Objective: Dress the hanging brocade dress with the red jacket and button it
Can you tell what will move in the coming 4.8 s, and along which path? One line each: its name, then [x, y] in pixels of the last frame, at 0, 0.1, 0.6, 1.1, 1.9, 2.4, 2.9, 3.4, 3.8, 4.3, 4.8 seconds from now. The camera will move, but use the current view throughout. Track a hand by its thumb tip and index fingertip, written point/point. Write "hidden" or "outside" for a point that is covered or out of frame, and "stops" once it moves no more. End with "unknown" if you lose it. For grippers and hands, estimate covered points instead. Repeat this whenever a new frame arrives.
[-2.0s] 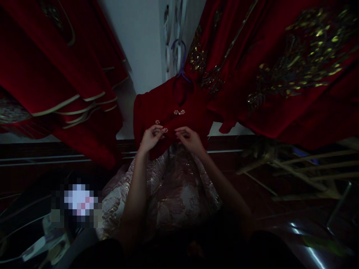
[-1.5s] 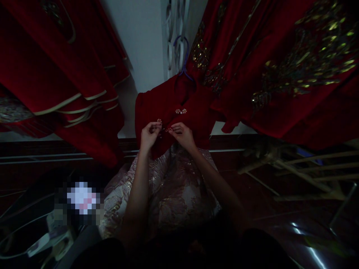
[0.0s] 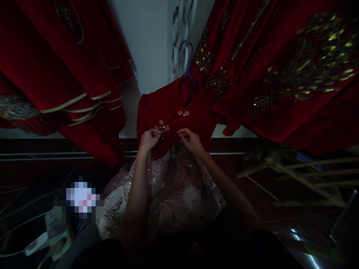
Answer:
left hand: [161, 135]/[160, 134] [161, 137]/[159, 137] [163, 137]/[160, 138] [165, 141]/[162, 143] [167, 139]/[164, 140] [169, 141]/[168, 139] [171, 140]/[170, 139] [170, 142]/[171, 140] [167, 141]/[167, 139] [171, 144]/[169, 142] [170, 146]/[170, 143]
right hand: [181, 135]/[178, 133] [185, 140]/[183, 138] [181, 144]/[183, 143] [175, 144]/[178, 143] [175, 142]/[177, 141] [175, 141]/[175, 141] [174, 137]/[174, 136] [172, 141]/[174, 137] [175, 146]/[176, 138] [179, 142]/[179, 137] [177, 144]/[176, 139]

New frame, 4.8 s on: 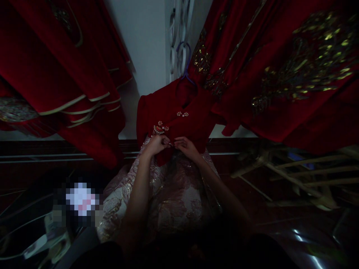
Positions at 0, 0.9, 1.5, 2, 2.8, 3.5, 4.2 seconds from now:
left hand: [169, 146]/[170, 143] [172, 144]/[170, 144] [173, 146]/[170, 144] [173, 146]/[170, 142] [164, 128]/[165, 126] [165, 129]/[163, 129] [187, 115]/[186, 115]
right hand: [176, 145]/[176, 140] [174, 147]/[176, 140] [174, 146]/[176, 141] [174, 146]/[177, 141] [180, 149]/[180, 144] [178, 151]/[178, 146] [191, 154]/[190, 150]

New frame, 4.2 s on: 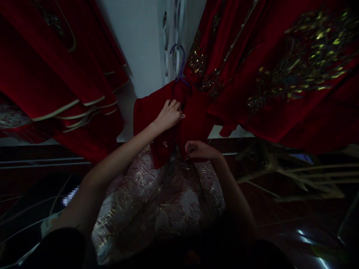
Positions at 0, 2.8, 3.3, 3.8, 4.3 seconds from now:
red jacket with pearl clasps: [171, 123] [151, 134] [146, 150] stops
pink brocade dress: [167, 196] [167, 196] [169, 190] [170, 186] [174, 188]
left hand: [182, 117]/[182, 117] [151, 109]/[149, 111] [145, 105]/[143, 106] [143, 129]/[141, 130] [186, 127]/[183, 126]
right hand: [187, 157]/[186, 153] [204, 99]/[209, 100] [214, 101]/[213, 100] [215, 131]/[214, 131] [227, 122]/[224, 122]

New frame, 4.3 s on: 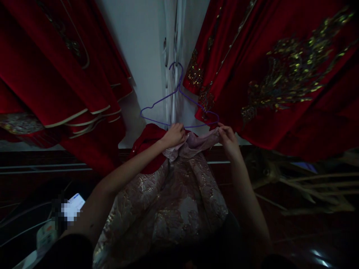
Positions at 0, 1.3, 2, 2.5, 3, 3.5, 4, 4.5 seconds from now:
red jacket with pearl clasps: [150, 143] [150, 143] [150, 143] [150, 143] [150, 143] [140, 149] [156, 132] [155, 127]
pink brocade dress: [171, 193] [168, 197] [167, 191] [167, 189] [167, 188] [168, 188] [169, 189] [163, 200]
left hand: [185, 135]/[182, 133] [184, 145]/[181, 143] [144, 117]/[147, 119] [131, 117]/[134, 118] [135, 107]/[135, 106] [138, 126]/[137, 129] [175, 95]/[171, 94] [161, 94]/[160, 101]
right hand: [222, 130]/[220, 130] [217, 117]/[217, 117] [206, 107]/[204, 109] [206, 106]/[204, 108] [206, 107]/[204, 110] [205, 106]/[203, 109] [207, 107]/[208, 113] [177, 108]/[181, 109]

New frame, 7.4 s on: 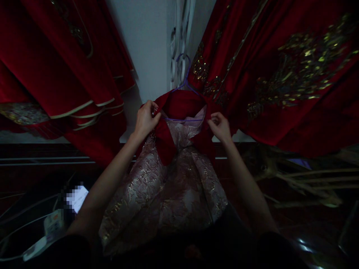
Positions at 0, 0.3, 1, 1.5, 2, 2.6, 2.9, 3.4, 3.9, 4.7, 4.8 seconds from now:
red jacket with pearl clasps: [176, 111] [178, 120] [178, 126] stops
left hand: [159, 114]/[159, 109] [180, 128]/[182, 123] [180, 125]/[178, 124] [180, 123]/[178, 123] [181, 125]/[182, 124] [184, 126]/[185, 124] [183, 127]/[186, 123] [185, 135]/[188, 141] [180, 137]/[178, 142] [164, 132]/[165, 130] [166, 133]/[165, 130]
right hand: [208, 121]/[210, 119] [186, 118]/[190, 117] [185, 123]/[184, 119] [185, 124]/[185, 120] [185, 124]/[184, 118] [185, 123]/[183, 118] [186, 133]/[192, 118] [196, 139]/[195, 133] [178, 146]/[185, 141] [171, 131]/[172, 130] [171, 131]/[172, 130]

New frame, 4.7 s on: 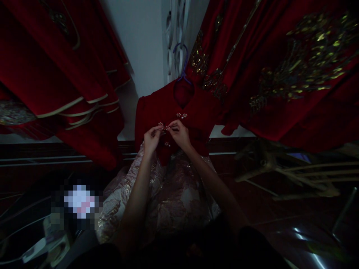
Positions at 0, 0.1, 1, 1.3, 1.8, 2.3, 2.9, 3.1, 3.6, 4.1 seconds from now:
left hand: [161, 129]/[162, 127] [164, 130]/[163, 127] [167, 144]/[168, 142] [168, 151]/[172, 143] [167, 146]/[168, 145] [168, 148]/[166, 148] [165, 146]/[166, 146] [165, 148]/[165, 145] [167, 147]/[164, 146] [167, 147]/[167, 140]
right hand: [169, 128]/[170, 127] [169, 128]/[170, 127] [185, 137]/[184, 136] [179, 145]/[180, 141] [177, 150]/[179, 147] [169, 145]/[170, 144] [172, 145]/[171, 143] [174, 147]/[174, 141] [172, 148]/[173, 145] [172, 148]/[174, 146]

